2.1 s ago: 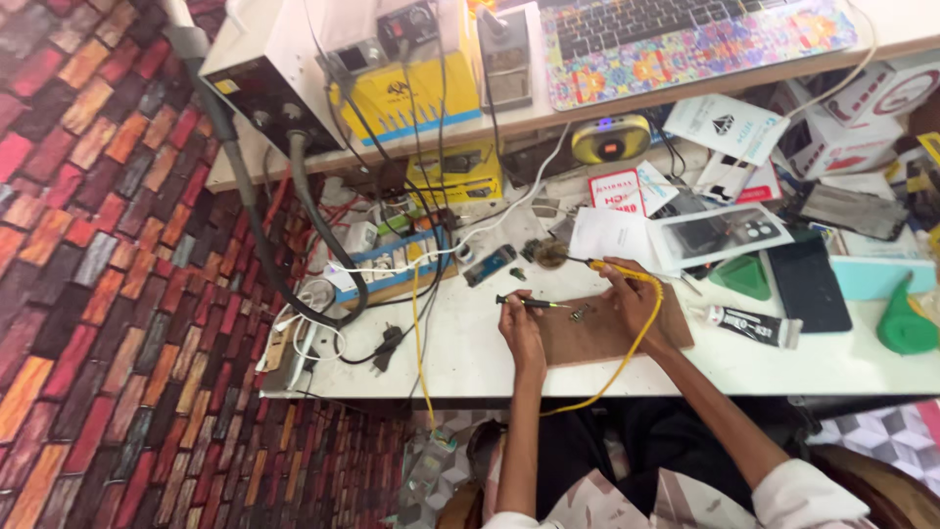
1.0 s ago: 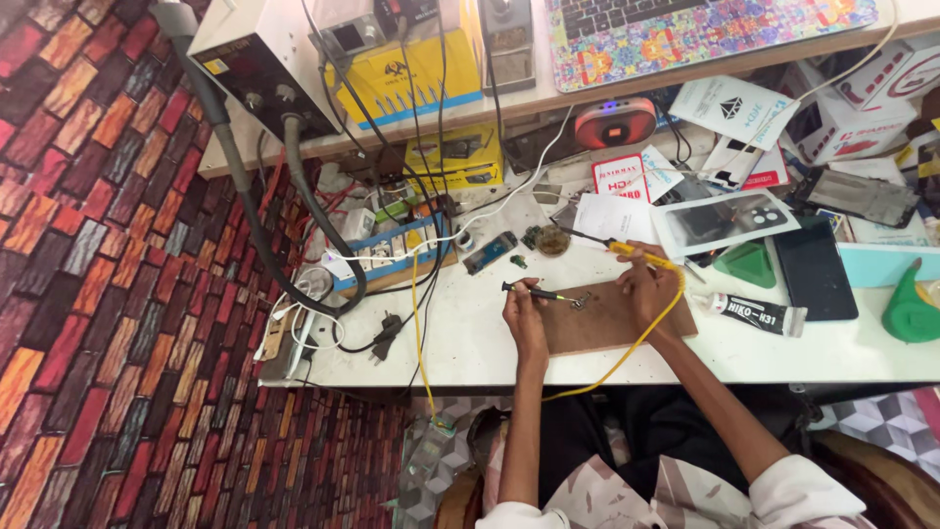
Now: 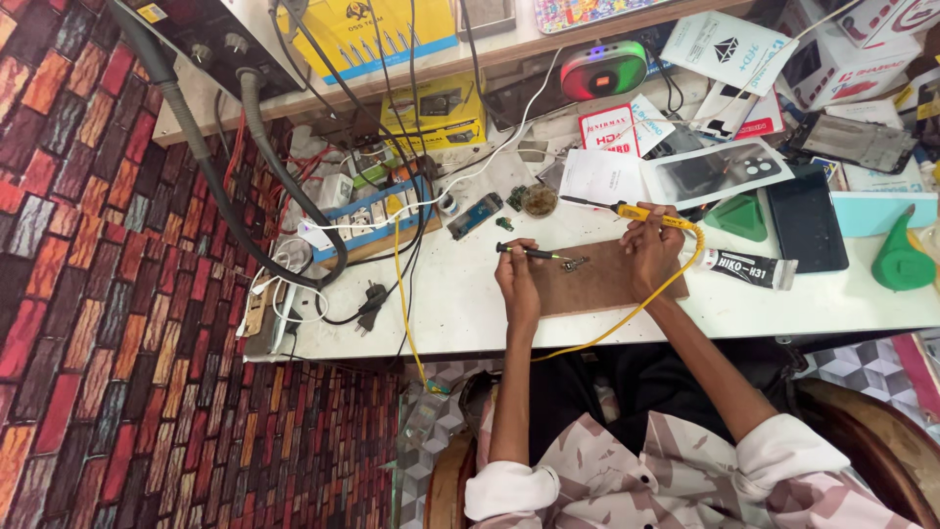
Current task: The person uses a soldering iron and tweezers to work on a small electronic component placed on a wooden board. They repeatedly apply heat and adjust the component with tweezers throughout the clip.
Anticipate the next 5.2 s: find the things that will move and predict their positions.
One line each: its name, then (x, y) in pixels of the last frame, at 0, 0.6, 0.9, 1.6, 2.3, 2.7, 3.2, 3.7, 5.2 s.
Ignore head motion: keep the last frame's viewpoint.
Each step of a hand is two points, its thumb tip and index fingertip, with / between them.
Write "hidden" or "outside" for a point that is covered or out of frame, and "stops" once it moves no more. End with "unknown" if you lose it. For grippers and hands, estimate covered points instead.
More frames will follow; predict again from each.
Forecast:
left hand: (518, 244)/(536, 245) (504, 251)/(521, 251) (515, 248)/(528, 247) (515, 249)/(530, 249) (520, 248)/(536, 250) (518, 249)/(535, 251) (510, 247)/(531, 250) (523, 245)/(540, 253) (540, 276)/(558, 259)

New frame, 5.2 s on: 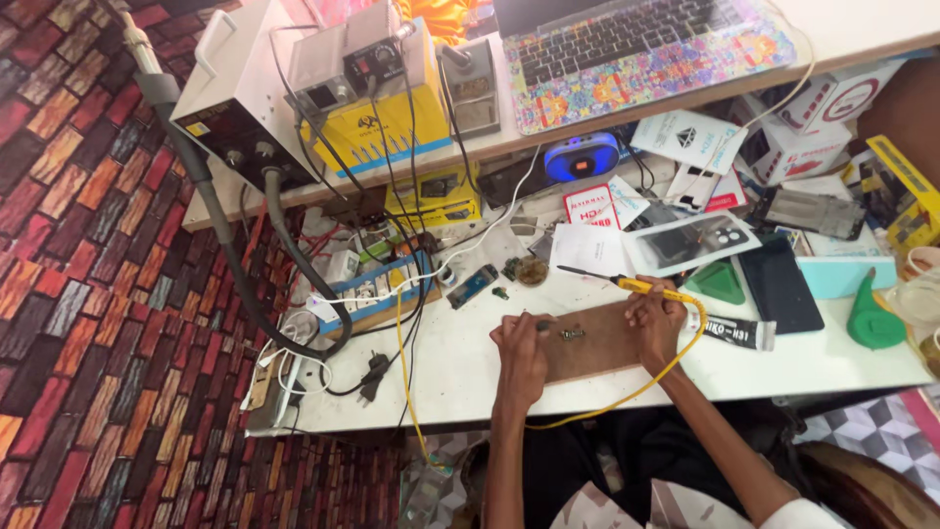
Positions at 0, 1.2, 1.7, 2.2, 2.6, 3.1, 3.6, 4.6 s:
yellow soldering iron: (630, 284) (629, 285) (630, 285) (635, 283) (636, 283) (631, 281) (671, 300) (662, 322)
thin black and yellow precision tool: (540, 325) (557, 340) (555, 341) (537, 332) (520, 311) (523, 322) (527, 315) (535, 316)
left hand: (537, 342)/(554, 325) (557, 341)/(557, 331) (555, 341)/(553, 325) (542, 324)/(527, 291) (505, 300)/(509, 296) (501, 306)/(513, 299) (506, 301)/(520, 301) (522, 303)/(539, 310)
right hand: (659, 281)/(640, 280) (654, 282)/(636, 281) (657, 282)/(637, 280) (665, 281)/(645, 279) (665, 284)/(646, 281) (644, 291)/(639, 280) (700, 299)/(682, 302) (694, 302)/(679, 319)

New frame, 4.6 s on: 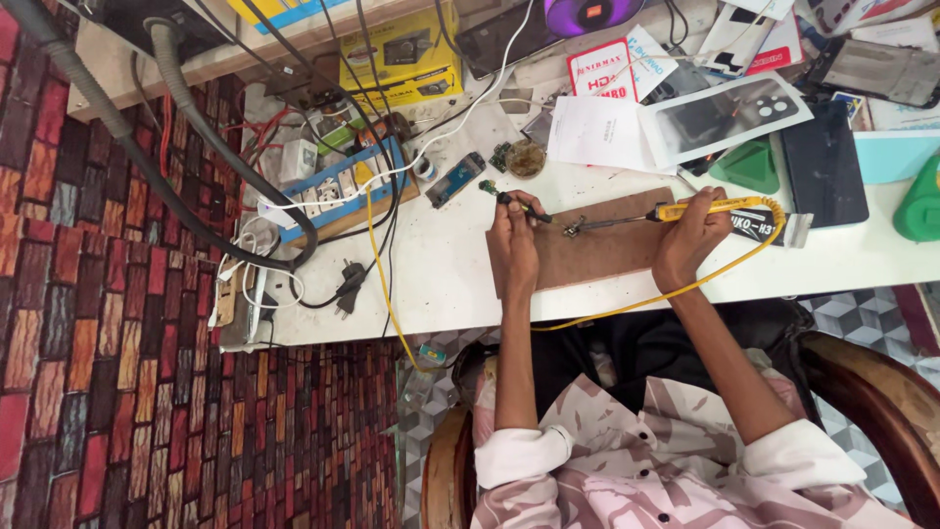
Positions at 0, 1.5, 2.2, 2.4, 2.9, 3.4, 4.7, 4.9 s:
yellow soldering iron: (670, 213) (684, 203) (688, 205) (685, 205) (685, 205) (673, 207) (667, 212) (664, 213)
left hand: (514, 197)/(534, 204) (530, 197)/(547, 202) (519, 199)/(540, 205) (500, 200)/(523, 201) (495, 202)/(516, 203) (510, 197)/(531, 200) (506, 201)/(528, 203) (505, 203)/(526, 207)

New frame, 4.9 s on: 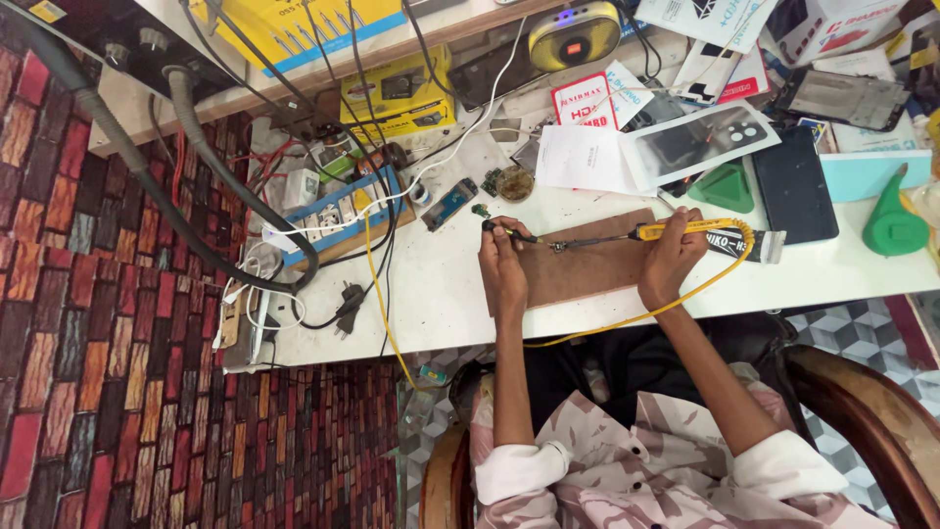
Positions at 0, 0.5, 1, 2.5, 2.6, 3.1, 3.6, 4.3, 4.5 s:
yellow soldering iron: (651, 232) (649, 226) (650, 221) (590, 182) (594, 178) (605, 198) (635, 187) (626, 189) (598, 173)
left hand: (497, 225)/(518, 229) (497, 225)/(517, 228) (502, 221)/(523, 224) (504, 212)/(524, 214) (503, 213)/(524, 213) (499, 216)/(520, 215) (483, 217)/(504, 211) (490, 221)/(511, 219) (500, 222)/(519, 218)
right hand: (682, 208)/(668, 230) (681, 201)/(665, 223) (685, 197)/(665, 218) (567, 195)/(587, 187) (567, 193)/(590, 190) (585, 188)/(599, 206) (646, 184)/(648, 186) (635, 189)/(639, 182) (606, 180)/(607, 168)

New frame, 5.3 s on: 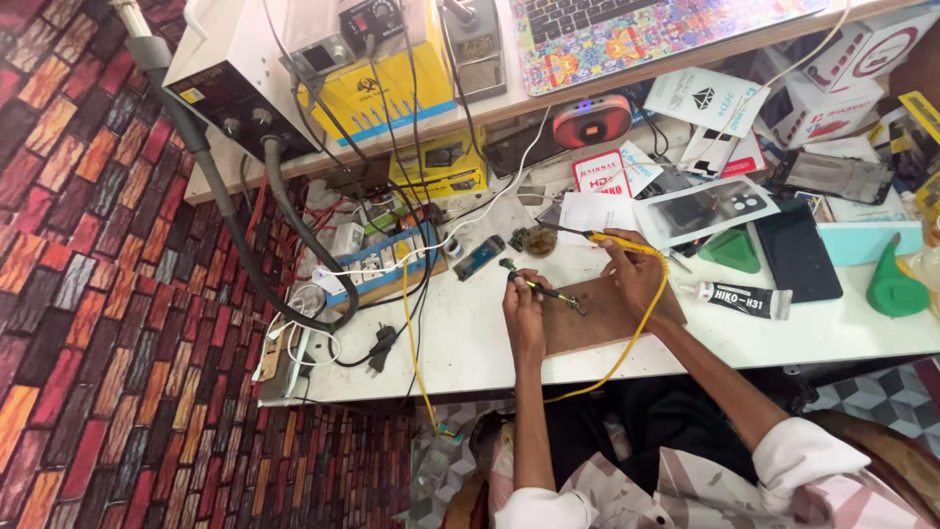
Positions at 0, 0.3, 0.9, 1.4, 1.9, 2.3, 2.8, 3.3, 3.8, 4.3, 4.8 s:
yellow soldering iron: (602, 238) (609, 241) (601, 232) (593, 242) (587, 248) (585, 246) (585, 247) stops
left hand: (517, 274)/(539, 274) (532, 269)/(550, 271) (529, 270)/(549, 273) (530, 270)/(550, 274) (533, 272)/(553, 277) (531, 272)/(550, 275) (531, 271)/(551, 276) (528, 272)/(548, 275) (516, 272)/(534, 271) (507, 272)/(523, 269) (504, 274)/(520, 270)
right hand: (607, 243)/(606, 235) (614, 244)/(617, 236) (611, 235)/(621, 225) (603, 244)/(608, 247) (599, 250)/(603, 254) (598, 248)/(601, 248) (596, 249)/(600, 249) (595, 249)/(599, 252) (598, 247)/(599, 250) (598, 247)/(602, 252) (607, 253)/(604, 260)

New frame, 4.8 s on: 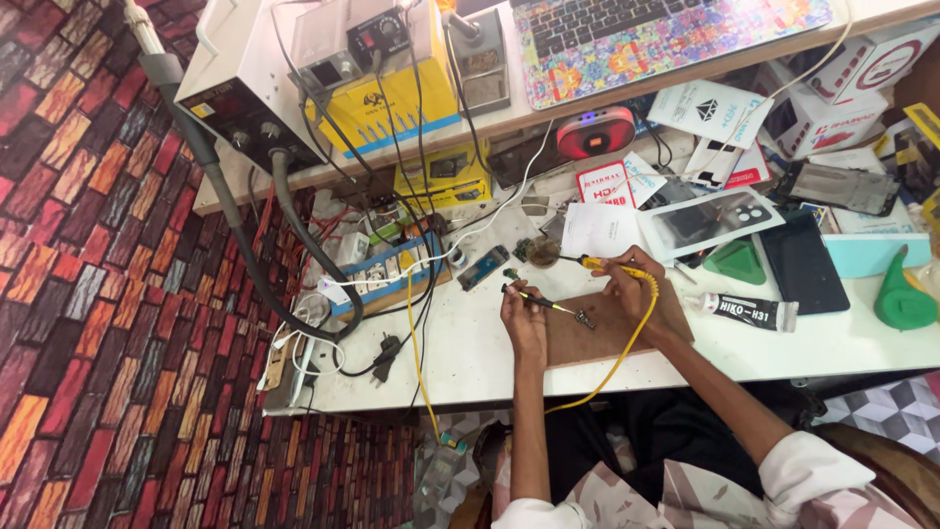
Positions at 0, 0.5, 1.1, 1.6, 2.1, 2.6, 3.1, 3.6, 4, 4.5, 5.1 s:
yellow soldering iron: (593, 263) (594, 265) (593, 260) (593, 260) (594, 259) (618, 249) (659, 280) (652, 276) (649, 287) (653, 269) (669, 266)
thin black and yellow precision tool: (539, 301) (540, 303) (540, 304) (541, 304) (539, 301) (545, 301) (539, 308) (566, 318) (565, 309) (561, 297) hidden
small circuit board: (585, 319) (585, 319) (585, 319) (585, 319) (585, 319) (585, 317) (579, 319) (578, 316) (578, 316) (576, 299) (568, 311)
left hand: (508, 284)/(524, 280) (507, 285)/(523, 283) (507, 284)/(525, 284) (508, 284)/(524, 284) (508, 282)/(525, 281) (517, 282)/(536, 280) (521, 297)/(542, 298) (568, 335)/(561, 308) (571, 316)/(563, 308) (568, 303)/(552, 284) (679, 400)/(672, 369)
right hand: (611, 263)/(609, 270) (603, 259)/(605, 262) (600, 259)/(606, 265) (604, 262)/(608, 265) (605, 259)/(603, 260) (638, 255)/(632, 252) (688, 282)/(679, 279) (684, 274)/(654, 270) (667, 287)/(650, 283) (673, 267)/(656, 262) (689, 259)/(676, 260)

